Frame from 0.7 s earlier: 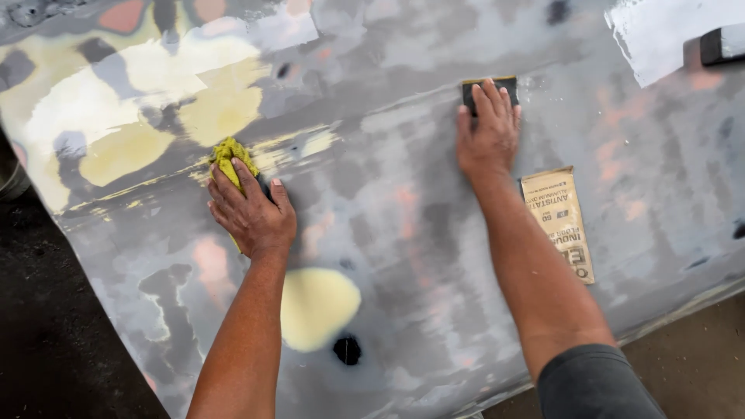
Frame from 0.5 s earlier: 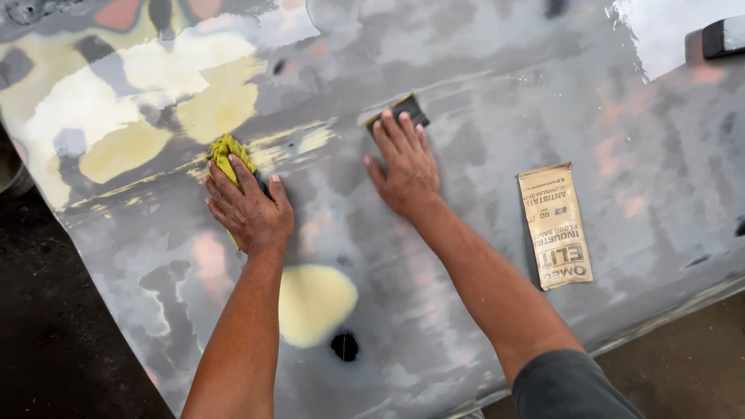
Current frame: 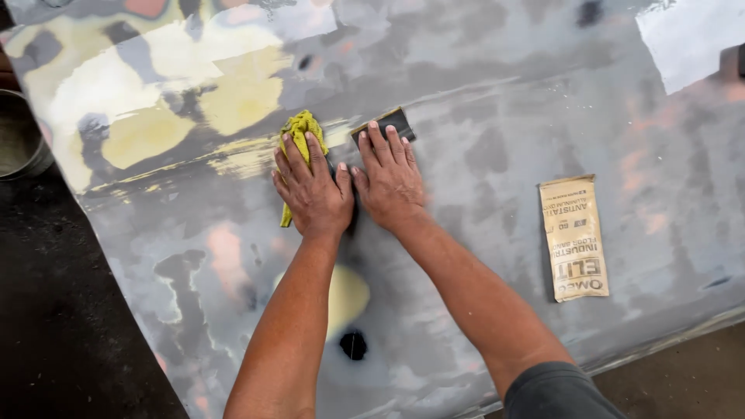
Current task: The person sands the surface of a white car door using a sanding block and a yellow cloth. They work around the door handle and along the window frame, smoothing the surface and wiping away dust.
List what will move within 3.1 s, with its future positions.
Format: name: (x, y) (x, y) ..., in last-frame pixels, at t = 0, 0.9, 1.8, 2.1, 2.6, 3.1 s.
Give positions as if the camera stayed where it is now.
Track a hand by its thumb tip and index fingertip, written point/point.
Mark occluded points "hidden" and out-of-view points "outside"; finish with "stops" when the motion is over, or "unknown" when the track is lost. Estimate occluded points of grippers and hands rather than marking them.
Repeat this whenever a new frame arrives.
yellow cloth: (302, 141) (302, 141) (301, 140) (303, 140) (482, 93) (339, 118)
dark sanding block: (383, 129) (389, 128) (465, 104) (471, 99) (523, 152) (520, 151)
left hand: (342, 165)/(306, 135) (331, 168)/(306, 135) (331, 168)/(306, 135) (334, 168)/(307, 134) (498, 132)/(495, 89) (358, 151)/(345, 112)
right hand: (363, 164)/(374, 126) (373, 162)/(372, 134) (433, 127)/(452, 95) (454, 129)/(464, 95) (491, 163)/(499, 140) (481, 160)/(513, 135)

